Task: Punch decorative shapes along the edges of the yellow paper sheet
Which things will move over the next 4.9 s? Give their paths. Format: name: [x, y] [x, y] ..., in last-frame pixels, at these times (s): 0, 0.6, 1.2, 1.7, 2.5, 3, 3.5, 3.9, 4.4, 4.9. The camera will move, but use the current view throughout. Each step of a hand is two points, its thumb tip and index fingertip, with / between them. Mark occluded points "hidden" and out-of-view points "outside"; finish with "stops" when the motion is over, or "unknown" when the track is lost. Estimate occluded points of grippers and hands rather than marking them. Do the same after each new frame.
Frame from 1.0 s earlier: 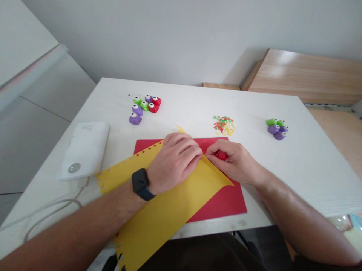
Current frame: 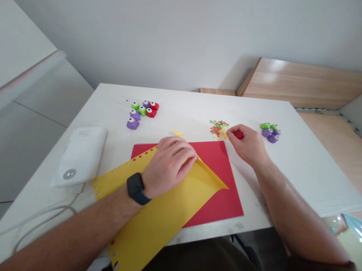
yellow paper sheet: [161, 202] [163, 198] [166, 187] [165, 185] stops
red craft punch: [239, 135] [225, 152] [227, 145] [223, 140] [220, 145] [220, 144] [217, 148] [217, 150] stops
left hand: [193, 158]/[195, 158] [189, 155]/[196, 143] [168, 136]/[168, 136] stops
right hand: [228, 133]/[228, 135] [211, 156]/[211, 158] [220, 145]/[218, 145] [221, 143]/[219, 137] [218, 145]/[214, 142] [221, 142]/[214, 140] [216, 149]/[211, 146] [214, 154]/[208, 148] [212, 157]/[209, 151] [211, 158]/[210, 153]

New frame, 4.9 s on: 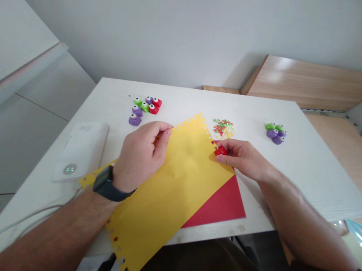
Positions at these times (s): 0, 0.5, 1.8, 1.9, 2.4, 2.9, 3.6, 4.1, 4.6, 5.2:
red craft punch: [221, 152] [220, 152] [222, 149] [223, 147] [223, 146] [224, 143] [224, 143] [225, 142] [230, 133] [231, 130]
right hand: [214, 158]/[214, 153] [213, 157]/[214, 152] [216, 155]/[215, 147] [218, 153]/[217, 145] [220, 151]/[216, 145] [222, 145]/[218, 143] [224, 142]/[220, 143] [225, 138]/[222, 140] [229, 130]/[226, 130] [233, 127]/[228, 128]

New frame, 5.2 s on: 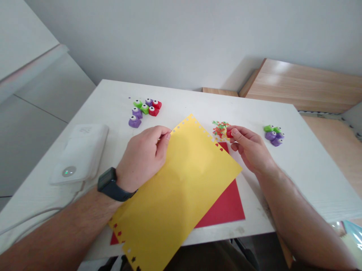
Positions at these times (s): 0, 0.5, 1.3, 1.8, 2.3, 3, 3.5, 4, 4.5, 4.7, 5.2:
yellow paper sheet: [171, 187] [169, 195] [169, 198] [169, 198] [169, 198] [169, 198] [169, 198] [167, 199] [170, 196] stops
red craft punch: [230, 132] [234, 133] [232, 132] [234, 134] [240, 134] [239, 133] [233, 136] [225, 142] stops
left hand: [169, 136]/[170, 137] [172, 142]/[174, 145] [176, 145]/[176, 149] [175, 145]/[176, 149] [175, 146]/[176, 149] [176, 146]/[176, 149] [176, 147]/[177, 149] [189, 150]/[189, 146] [217, 146]/[216, 145] [221, 144]/[220, 145] [221, 143]/[221, 144]
right hand: [232, 129]/[228, 131] [241, 123]/[230, 135] [237, 128]/[231, 126] [243, 121]/[232, 137] [236, 131]/[236, 132] [239, 131]/[238, 132] [237, 128]/[232, 137] [228, 134]/[223, 144] stops

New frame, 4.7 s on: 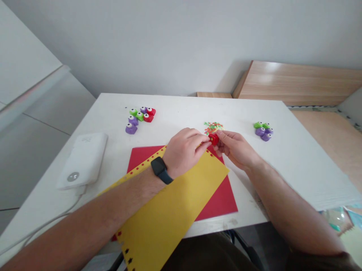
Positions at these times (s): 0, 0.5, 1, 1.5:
red craft punch: [214, 139] [214, 140] [213, 140] [219, 133]
left hand: [208, 142]/[208, 142] [209, 141]/[210, 142] [207, 140]/[208, 143] [202, 134]/[205, 134]
right hand: [217, 131]/[213, 141] [216, 130]/[213, 142] [215, 130]/[213, 143] [223, 124]/[220, 136]

